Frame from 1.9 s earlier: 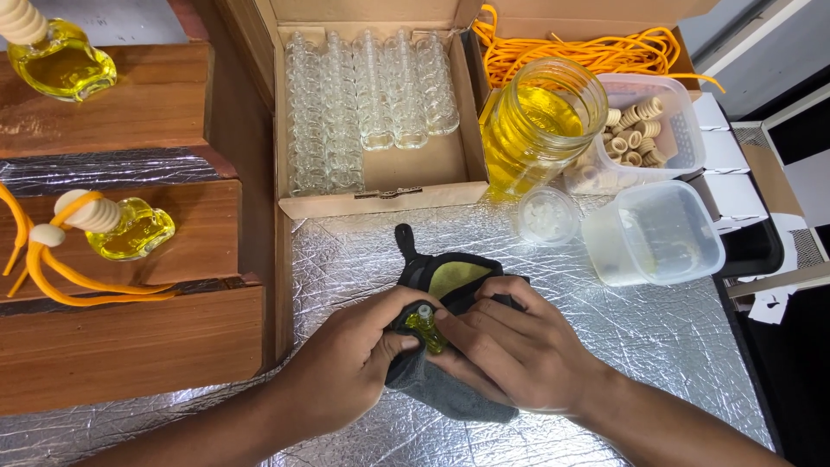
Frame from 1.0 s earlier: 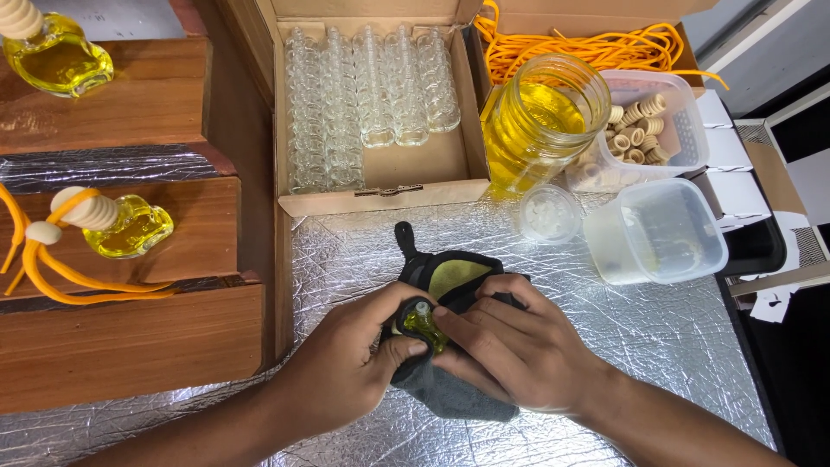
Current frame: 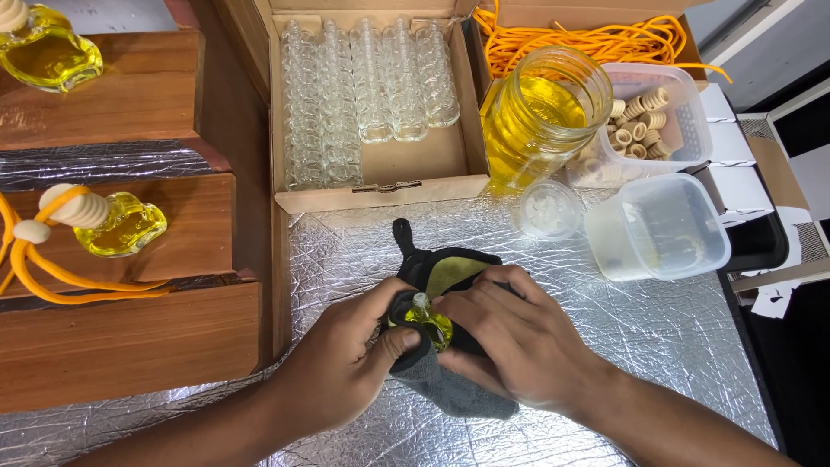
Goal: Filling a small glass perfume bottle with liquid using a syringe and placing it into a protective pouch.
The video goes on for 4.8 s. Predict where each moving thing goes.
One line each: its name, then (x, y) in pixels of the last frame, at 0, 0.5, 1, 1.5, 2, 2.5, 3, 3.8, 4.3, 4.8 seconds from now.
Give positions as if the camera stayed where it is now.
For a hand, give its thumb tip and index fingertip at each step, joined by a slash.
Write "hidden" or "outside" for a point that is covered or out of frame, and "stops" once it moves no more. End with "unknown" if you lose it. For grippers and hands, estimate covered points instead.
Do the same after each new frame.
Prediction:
small glass perfume bottle with yellow liquid: (431, 323) (436, 329) (440, 332) (450, 332) (447, 325) (441, 321) (434, 323) hidden hidden hidden
left hand: (421, 329)/(427, 323) (425, 336)/(438, 309) (431, 343)/(424, 323) (414, 314)/(411, 316) (436, 356)/(437, 305) (439, 350)/(430, 322) (434, 347)/(424, 328) (440, 373)/(425, 333) (434, 370)/(423, 334) (430, 352)/(419, 334)

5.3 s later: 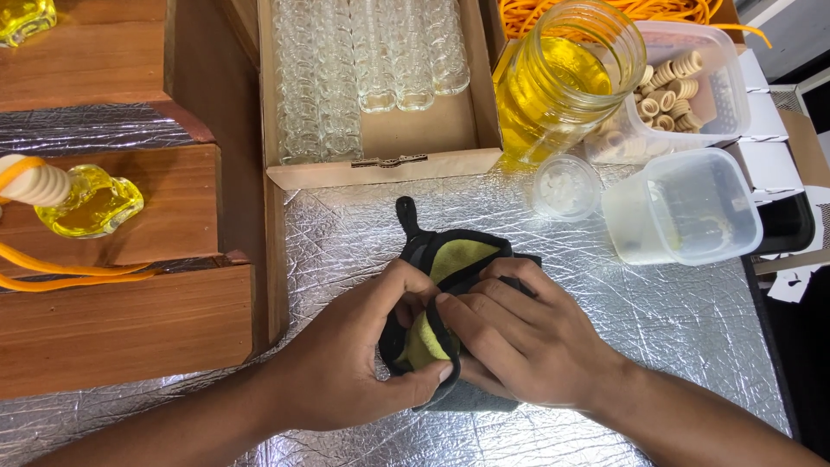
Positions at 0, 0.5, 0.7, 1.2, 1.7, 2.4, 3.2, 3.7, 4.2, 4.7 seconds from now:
small glass perfume bottle with yellow liquid: hidden (453, 335) (452, 329) (440, 318) hidden hidden hidden hidden (437, 323) (442, 318)
left hand: (444, 369)/(439, 317) (445, 374)/(442, 315) (449, 365)/(440, 313) (442, 338)/(431, 321) (436, 329)/(428, 321) (439, 342)/(423, 329) (447, 358)/(423, 326) (447, 363)/(424, 324) (434, 359)/(426, 314) (446, 357)/(436, 309)

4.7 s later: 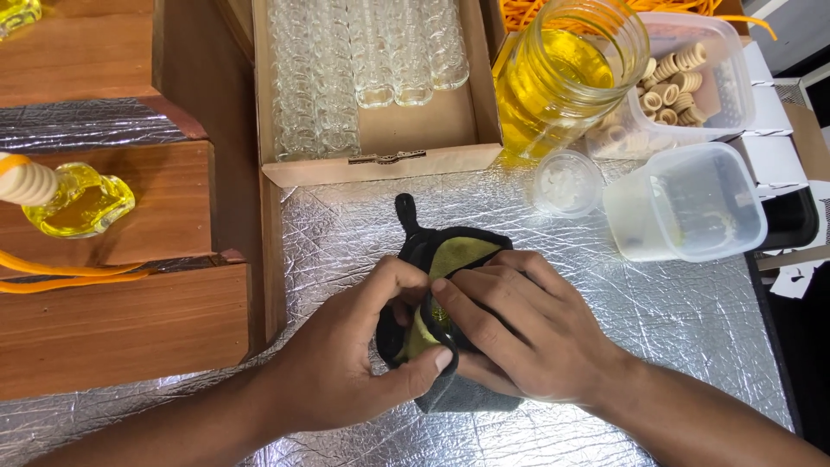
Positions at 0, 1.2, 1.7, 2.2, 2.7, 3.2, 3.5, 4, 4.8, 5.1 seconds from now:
left hand: (445, 357)/(435, 308) (440, 351)/(432, 316) (448, 355)/(431, 316) (433, 329)/(424, 323) (441, 334)/(408, 326) (439, 343)/(416, 331) (437, 334)/(415, 330) (443, 339)/(418, 330) (429, 345)/(420, 331) (438, 335)/(424, 327)

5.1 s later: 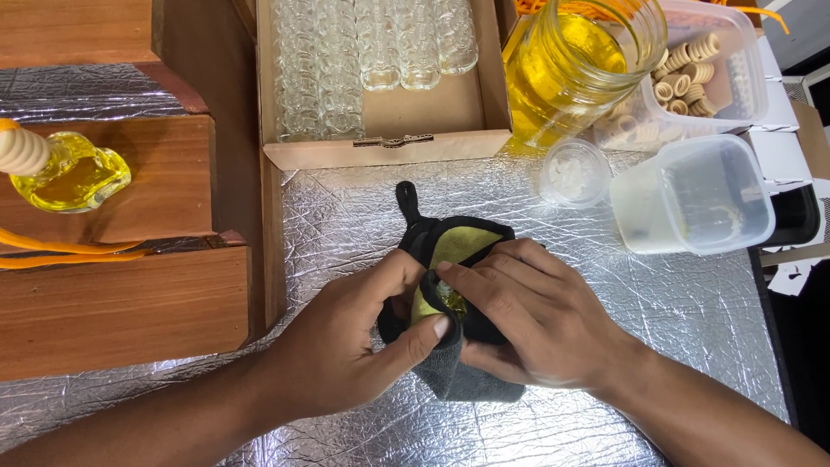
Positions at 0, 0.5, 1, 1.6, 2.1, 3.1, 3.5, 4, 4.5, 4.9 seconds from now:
left hand: (443, 324)/(429, 316) (430, 330)/(426, 316) (423, 332)/(426, 317) (416, 334)/(423, 317) (440, 326)/(419, 320) (427, 331)/(420, 323) (439, 317)/(443, 307) (445, 329)/(441, 316) (432, 309)/(421, 323) (437, 308)/(426, 319)
right hand: (450, 349)/(447, 272) (439, 339)/(447, 273) (436, 340)/(444, 276) (434, 338)/(443, 275) (453, 352)/(445, 276) (437, 343)/(451, 272) (446, 341)/(450, 269) (447, 341)/(450, 278) (452, 345)/(445, 268) (456, 339)/(441, 265)

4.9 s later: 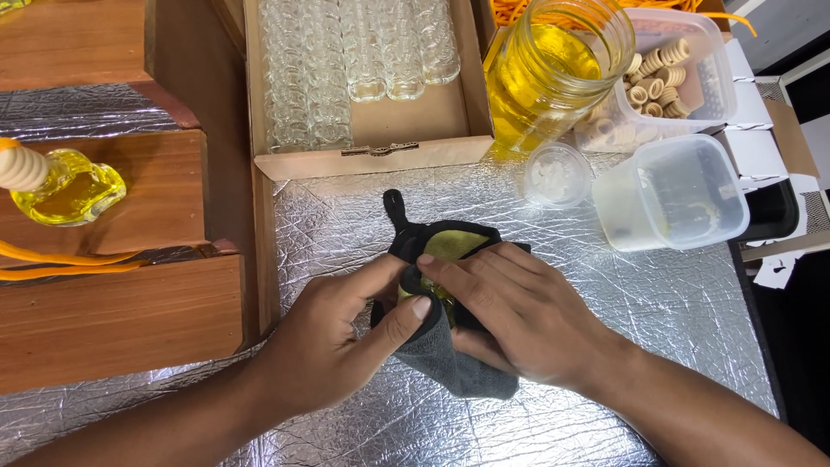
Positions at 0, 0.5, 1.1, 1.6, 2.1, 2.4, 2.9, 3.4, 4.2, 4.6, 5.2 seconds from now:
small glass perfume bottle with yellow liquid: (438, 294) (433, 300) (426, 307) (435, 318) (426, 307) (430, 327) (431, 313) (432, 330) (438, 318) (435, 334) (437, 327)
left hand: (424, 309)/(414, 320) (443, 343)/(414, 330) (435, 332)/(405, 337) (442, 348)/(408, 333) (429, 328)/(411, 332) (415, 343)/(410, 341) (431, 336)/(408, 338) (410, 351)/(401, 345) (438, 350)/(400, 338) (438, 364)/(411, 341) (441, 358)/(402, 337)
right hand: (444, 338)/(427, 267) (436, 341)/(428, 290) (435, 345)/(427, 286) (435, 339)/(426, 291) (443, 357)/(425, 282) (437, 358)/(427, 290) (442, 353)/(427, 284) (435, 359)/(428, 290) (441, 356)/(427, 287) (432, 359)/(422, 305) (435, 353)/(425, 296)

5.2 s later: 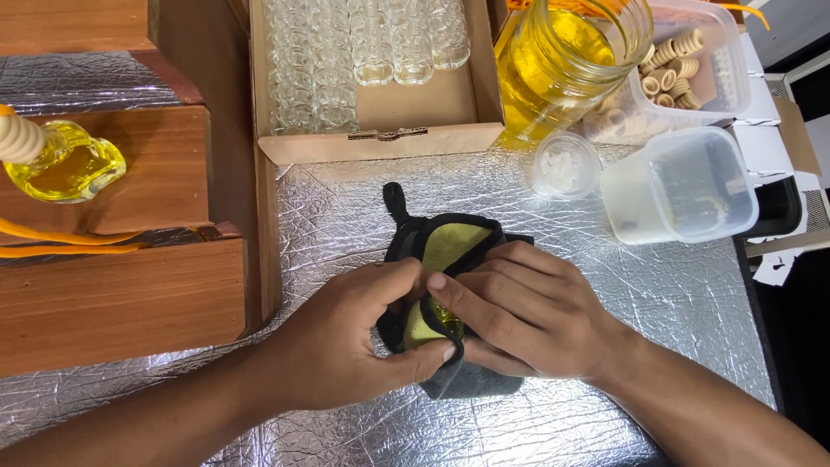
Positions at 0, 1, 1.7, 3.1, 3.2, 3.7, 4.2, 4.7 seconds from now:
small glass perfume bottle with yellow liquid: (446, 315) (449, 303) (442, 316) (443, 306) (442, 306) (439, 300) (449, 304) (445, 290)
dark grey and green cloth pouch with loop: (449, 307) (448, 307) (447, 307) (452, 307) (453, 306) (461, 310) (463, 304) (463, 294)
left hand: (447, 348)/(408, 326) (448, 338)/(433, 323) (423, 327)/(433, 324) (421, 310)/(423, 313) (422, 310)/(430, 305) (436, 312)/(418, 322) (425, 304)/(440, 278) (424, 295)/(436, 287)
right hand: (443, 342)/(435, 284) (457, 347)/(441, 270) (446, 350)/(437, 274) (453, 345)/(438, 270) (452, 337)/(438, 268) (464, 353)/(444, 270) (453, 339)/(441, 264) (452, 325)/(436, 257)

